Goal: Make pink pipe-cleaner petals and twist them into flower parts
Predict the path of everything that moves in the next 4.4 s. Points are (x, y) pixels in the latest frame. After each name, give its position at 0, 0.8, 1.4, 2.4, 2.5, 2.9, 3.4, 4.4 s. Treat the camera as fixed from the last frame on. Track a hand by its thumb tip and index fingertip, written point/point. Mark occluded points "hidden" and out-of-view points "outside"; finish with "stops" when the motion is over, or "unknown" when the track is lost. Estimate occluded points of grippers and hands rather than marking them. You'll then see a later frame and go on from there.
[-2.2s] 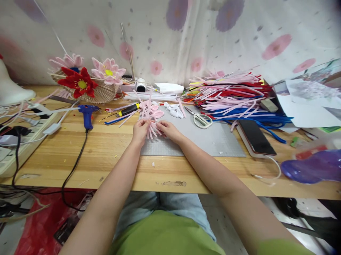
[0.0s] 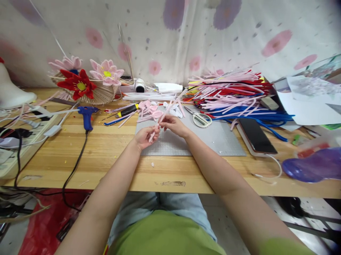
left hand: (158, 128)/(159, 127) (160, 127)/(160, 128) (154, 127)/(153, 125) (158, 124)/(158, 127) (156, 122)/(157, 125) (152, 119)/(153, 120) (145, 118)/(153, 116) (158, 122)/(156, 123)
right hand: (159, 124)/(160, 124) (158, 123)/(161, 124) (158, 121)/(158, 119) (158, 120)/(159, 121) (158, 119)/(159, 121) (151, 127)/(152, 129) (153, 126)/(154, 130) (159, 124)/(159, 127)

